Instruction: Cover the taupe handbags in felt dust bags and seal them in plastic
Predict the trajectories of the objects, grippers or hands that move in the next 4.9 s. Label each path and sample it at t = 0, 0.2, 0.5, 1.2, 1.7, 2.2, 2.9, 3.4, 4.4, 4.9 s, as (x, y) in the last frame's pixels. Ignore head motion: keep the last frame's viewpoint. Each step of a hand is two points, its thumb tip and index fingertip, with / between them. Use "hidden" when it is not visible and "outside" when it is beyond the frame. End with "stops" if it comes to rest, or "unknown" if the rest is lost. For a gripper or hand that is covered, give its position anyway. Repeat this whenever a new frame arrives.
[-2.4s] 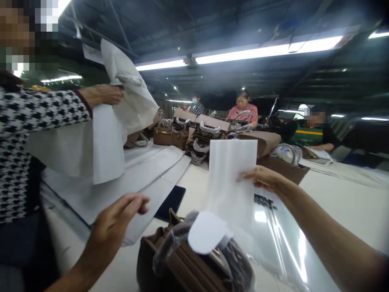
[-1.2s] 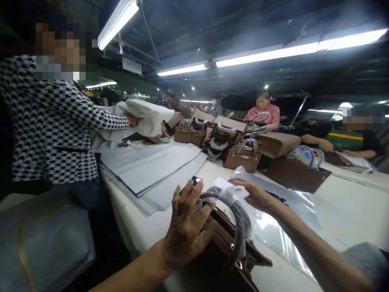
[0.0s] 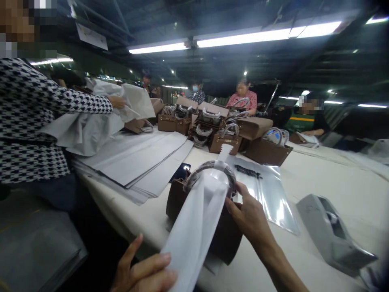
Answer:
taupe handbag: (205, 217) (204, 217) (205, 206) (211, 208) (227, 218) (228, 209) (224, 210) (226, 211) (225, 212) (220, 211)
white felt wrapping sheet: (199, 216) (193, 228) (203, 212) (217, 157) (242, 171) (232, 222) (238, 199) (237, 202) (232, 208) (230, 207)
right hand: (225, 198)/(229, 182) (224, 193)/(227, 185) (227, 181)/(231, 176) (235, 176)/(239, 179) (260, 188)/(257, 184) (259, 234)/(249, 231) (252, 230)/(245, 233) (264, 228)/(262, 231) (265, 263)/(259, 245) (378, 237)/(377, 238)

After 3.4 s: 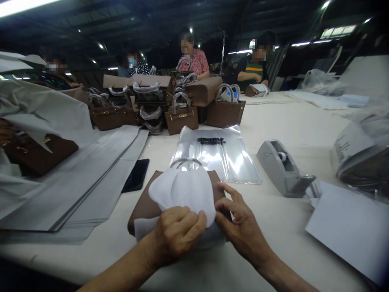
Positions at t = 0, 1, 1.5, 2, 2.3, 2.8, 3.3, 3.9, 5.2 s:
taupe handbag: (179, 207) (180, 211) (171, 214) (173, 211) (174, 211) (175, 215) (174, 213) (177, 213) (169, 233)
white felt wrapping sheet: (181, 197) (180, 206) (173, 208) (174, 206) (177, 205) (176, 210) (175, 206) (177, 208) (168, 232)
piece of clear tape: hidden hidden hidden hidden (310, 193) (237, 232) (207, 236) (217, 252) hidden
left hand: (201, 224)/(208, 217) (192, 247)/(207, 238) (185, 242)/(206, 238) (187, 239)/(207, 236) (189, 239)/(205, 236) (189, 244)/(203, 236) (194, 248)/(205, 241) (194, 255)/(213, 246) (138, 222)/(140, 222)
right hand: (217, 212)/(216, 216) (226, 249)/(212, 239) (315, 164)/(314, 164) unknown

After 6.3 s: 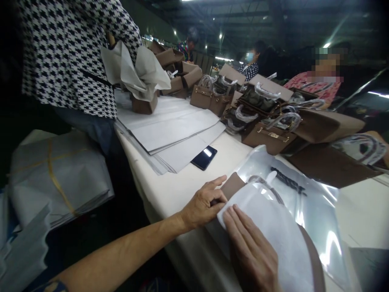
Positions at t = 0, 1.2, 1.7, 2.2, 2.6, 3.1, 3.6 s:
taupe handbag: (267, 235) hidden hidden (257, 230) (264, 236) (267, 239) (257, 230)
white felt wrapping sheet: (270, 231) hidden hidden (261, 232) (266, 234) (266, 238) (262, 231)
piece of clear tape: hidden outside outside (289, 263) (223, 217) (223, 221) hidden
right hand: (234, 238)/(224, 217) outside outside (325, 291)/(298, 264) (236, 227)/(226, 222) (234, 242)/(229, 230) (342, 280)/(325, 260)

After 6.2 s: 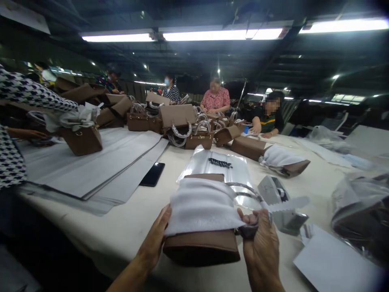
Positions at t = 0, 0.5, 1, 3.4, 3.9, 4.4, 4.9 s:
taupe handbag: (202, 223) (208, 235) (223, 234) stops
white felt wrapping sheet: (202, 208) (211, 217) (224, 227) stops
beige cardboard insert: hidden hidden hidden (267, 187) (253, 202) (253, 201) (251, 193)
left hand: (168, 207)/(173, 202) (174, 201)/(180, 198) (195, 176)/(200, 181) (219, 188)/(217, 185) (219, 191)/(218, 184) (220, 184)/(218, 185) (213, 181)/(214, 179)
right hand: (265, 211)/(258, 215) (271, 249)/(261, 248) (320, 279)/(292, 271) (250, 171)/(250, 173) (230, 194)/(235, 191) (229, 192)/(233, 189) (233, 176)/(236, 179)

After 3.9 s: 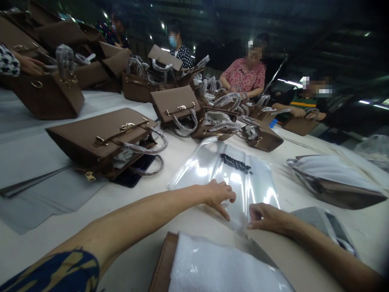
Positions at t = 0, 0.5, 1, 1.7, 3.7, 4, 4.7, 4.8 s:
clear plastic bag with black logo: (231, 185) (228, 184) (227, 185) (230, 185) (232, 195) (230, 196) (231, 192) (231, 192)
beige cardboard insert: (295, 264) (292, 258) (295, 248) (307, 255) hidden hidden (296, 277) (295, 278)
left hand: (230, 219)/(230, 203) (233, 204)/(229, 204) (224, 200)/(225, 195) (234, 202)/(230, 196) (235, 205)/(232, 203) (231, 208)/(229, 205) (232, 200)/(233, 200) (232, 201)/(233, 201)
right hand: (248, 227)/(257, 222) (246, 222)/(253, 216) (261, 200)/(264, 206) (260, 202)/(264, 210) unknown

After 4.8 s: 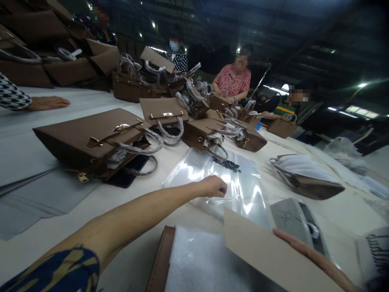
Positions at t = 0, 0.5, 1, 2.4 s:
clear plastic bag with black logo: (222, 188) (221, 188) (217, 184) (220, 180)
beige cardboard insert: (274, 255) (269, 244) (265, 233) (237, 178)
left hand: (222, 197)/(224, 197) (225, 186)/(226, 188) (232, 187)/(231, 189) (233, 199)/(230, 197)

